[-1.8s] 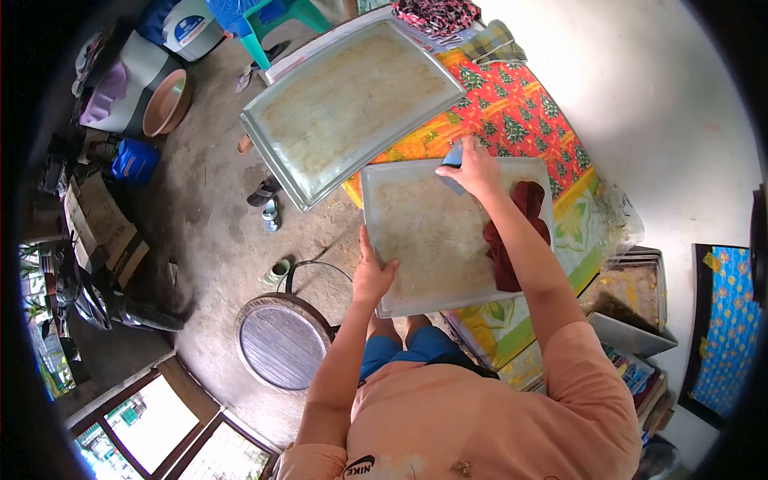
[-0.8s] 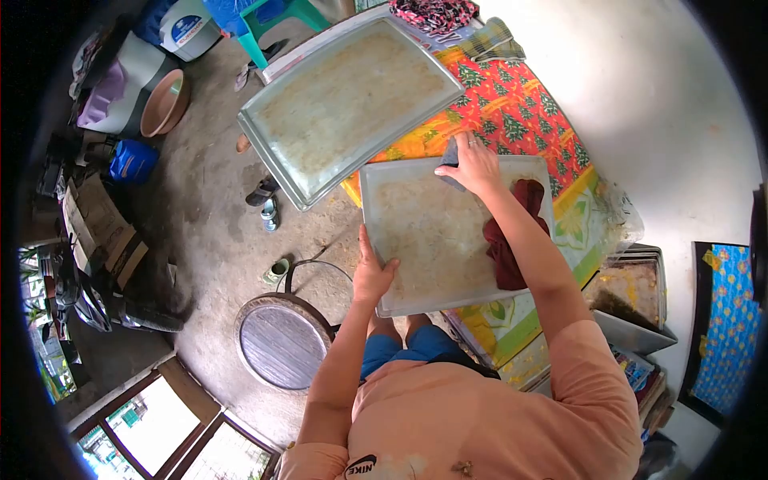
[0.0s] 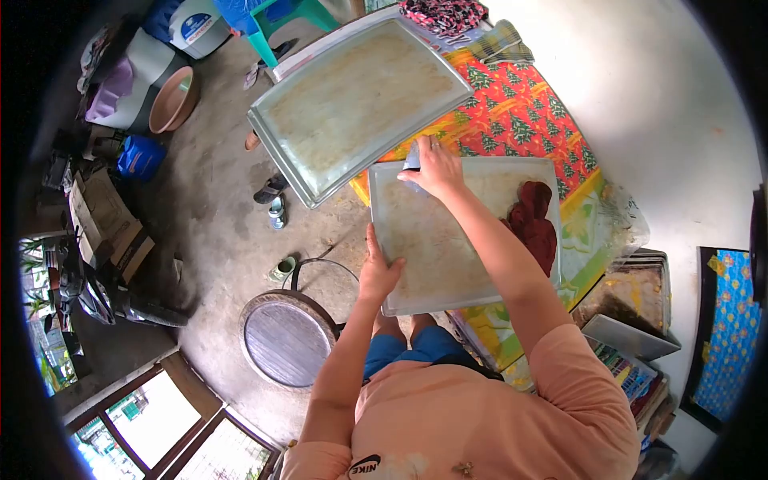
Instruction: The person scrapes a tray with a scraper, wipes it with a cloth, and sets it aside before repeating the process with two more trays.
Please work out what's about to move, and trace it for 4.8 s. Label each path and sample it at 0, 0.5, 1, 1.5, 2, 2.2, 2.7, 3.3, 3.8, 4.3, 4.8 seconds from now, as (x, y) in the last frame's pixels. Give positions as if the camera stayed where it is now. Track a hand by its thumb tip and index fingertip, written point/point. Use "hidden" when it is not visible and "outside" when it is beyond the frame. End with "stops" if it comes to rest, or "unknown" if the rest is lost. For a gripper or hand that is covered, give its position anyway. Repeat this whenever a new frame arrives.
metal baking tray: (461, 236) (455, 238) (455, 239) (472, 230) (491, 231) (504, 229) (510, 225) (518, 226) (515, 227) (514, 228) (509, 239)
dark flat scraper: (413, 162) (403, 162) (402, 167) (396, 190) (545, 172) (521, 173) (568, 175) (565, 174) (565, 174) (565, 180) (581, 211)
maroon cloth: (533, 228) (533, 228) (533, 228) (533, 228) (533, 228) (533, 228) (533, 228) (533, 228) (533, 228) (533, 228) (527, 243)
right hand: (402, 175)/(422, 143) (395, 179)/(406, 136) (393, 181)/(406, 144) (391, 203)/(410, 170) (538, 163)/(568, 165) (514, 181)/(537, 158) (562, 170)/(588, 165) (556, 172)/(582, 163) (557, 172)/(582, 164) (563, 173)/(587, 170) (527, 246)/(546, 222)

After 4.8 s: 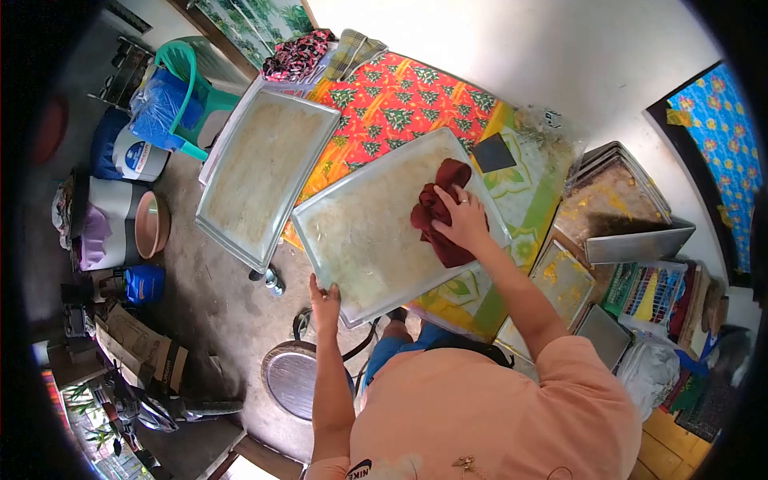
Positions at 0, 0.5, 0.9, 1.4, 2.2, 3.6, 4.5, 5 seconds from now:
metal baking tray: (397, 227) (406, 229) (400, 230) (381, 234) (378, 232) (380, 244) (387, 243) (382, 299)
maroon cloth: (442, 216) (420, 248) (356, 293) (433, 201) (330, 273) (498, 237) (497, 248) (526, 231)
left hand: (335, 289)/(311, 275) (333, 299)/(325, 284) (323, 306)/(324, 296) (347, 316)/(324, 290) (326, 320)/(324, 311) (337, 312)/(337, 302) (365, 317)/(373, 294) (293, 328)/(299, 305)
right hand: (439, 219)/(444, 188) (419, 264)/(425, 230) (365, 287)/(350, 267) (425, 183)/(448, 157) (341, 261)/(321, 239) (503, 241)/(494, 228) (499, 235)/(504, 212) (553, 222)/(565, 199)

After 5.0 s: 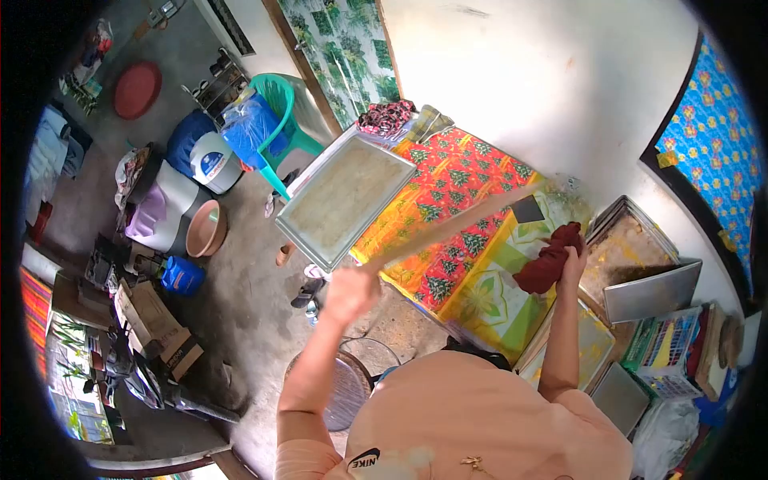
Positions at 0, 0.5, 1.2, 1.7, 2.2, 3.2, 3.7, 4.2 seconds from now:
metal baking tray: (454, 224) (445, 190) (427, 180) (434, 181) (419, 185) (418, 190) (415, 199) (417, 199)
maroon cloth: (548, 260) (413, 212) (456, 184) (399, 257) (382, 300) (357, 260) (380, 278) (353, 289)
left hand: (369, 278)/(379, 262) (381, 204)/(371, 193) (368, 193)/(362, 194) (365, 191)/(359, 196) (361, 191)/(357, 185) (360, 187)/(367, 178) stops
right hand: (568, 248)/(577, 234) (395, 244)/(396, 220) (480, 158)/(493, 155) (420, 240)/(425, 240) (384, 271)/(383, 260) (357, 268)/(347, 256) (371, 291)/(362, 277) (365, 280)/(363, 272)

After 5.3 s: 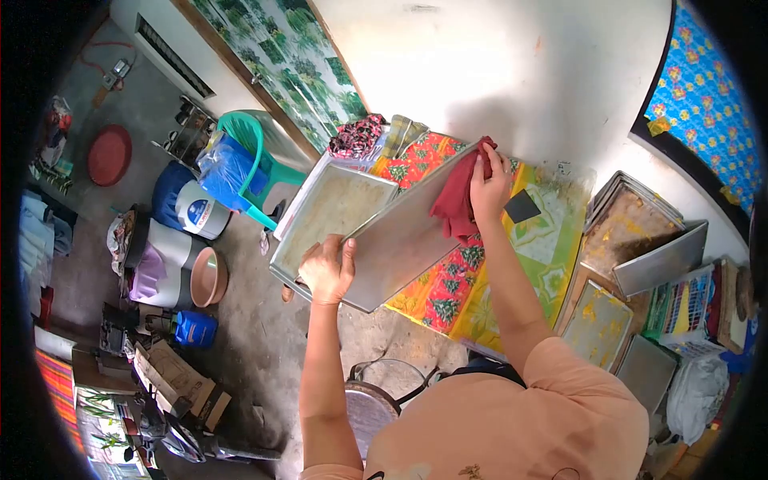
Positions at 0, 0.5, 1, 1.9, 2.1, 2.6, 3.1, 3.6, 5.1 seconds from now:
maroon cloth: (461, 194) (460, 245) (416, 289) (471, 250) (470, 248) (475, 242) stops
right hand: (481, 160)/(486, 146) (484, 213)/(485, 208) (435, 267)/(435, 265) (488, 209)/(496, 201) (479, 204)/(486, 196) (478, 192)/(480, 190) stops

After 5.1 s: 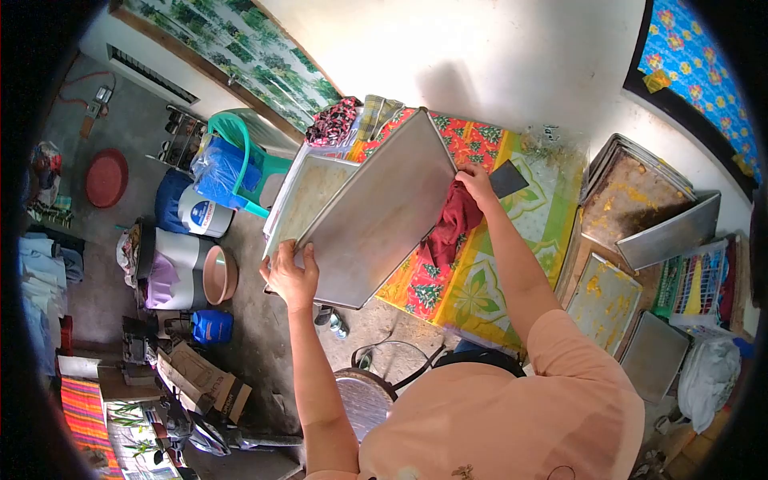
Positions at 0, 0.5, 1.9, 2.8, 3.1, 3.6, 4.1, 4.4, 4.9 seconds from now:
metal baking tray: (382, 212) (379, 212) (365, 228) (344, 252) (341, 254) (349, 249) (369, 272) (409, 305) (420, 321)
maroon cloth: (452, 223) (450, 223) (437, 251) (412, 186) (401, 192) (338, 313) (411, 321) (468, 284) (428, 364)
left hand: (306, 247)/(294, 245) (306, 246)/(295, 244) (306, 252)/(297, 252) (284, 253)/(295, 247) (289, 257)/(296, 249) (295, 267)/(300, 247) (324, 307)/(330, 285) (384, 357)/(391, 339) (412, 370)/(413, 354)
right hand: (454, 173)/(457, 171) (455, 175)/(457, 170) (437, 223)/(439, 225) (418, 135)/(425, 118) (389, 154)/(393, 132) (324, 332)/(318, 319) (420, 279)/(413, 274) (512, 208)/(516, 188) (417, 355)/(419, 343)

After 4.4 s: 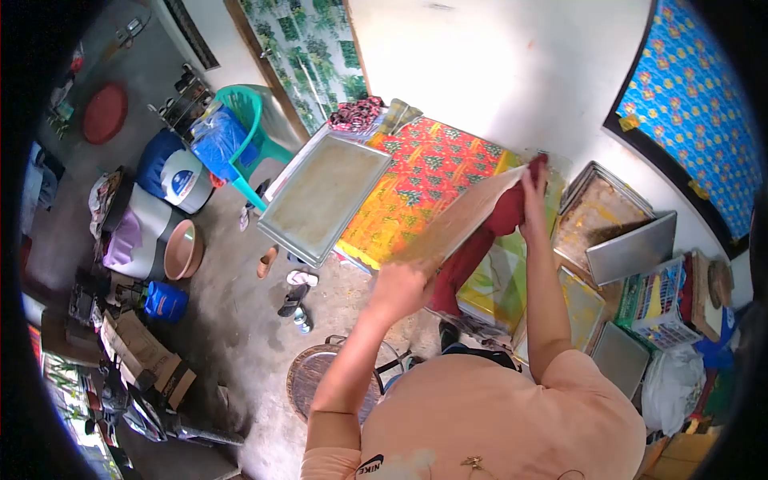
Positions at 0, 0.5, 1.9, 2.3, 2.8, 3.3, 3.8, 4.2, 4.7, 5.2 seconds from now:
metal baking tray: (462, 221) (462, 244) (435, 267) (432, 263) (438, 262) (434, 262) (367, 267) (306, 259) (266, 213) (270, 178)
maroon cloth: (490, 232) (463, 287) (499, 264) (488, 262) (389, 254) (416, 318) (463, 287) (417, 264) (366, 165) (334, 204)
left hand: (430, 273)/(437, 256) (447, 295)/(449, 279) (379, 308)/(390, 303) (377, 308)/(387, 303) (370, 311)/(386, 304) (387, 306)/(391, 303) (324, 323)/(327, 320) (280, 326)/(281, 323) (245, 273)/(246, 270) (244, 231)/(245, 230)
right hand: (532, 170)/(532, 163) (458, 274)/(457, 267) (517, 204)/(515, 198) (478, 245)/(489, 225) (385, 274)/(378, 260) (434, 335)/(424, 333) (470, 274)/(467, 270) (425, 248)/(419, 243) (379, 118)/(384, 113) (315, 215)/(313, 194)

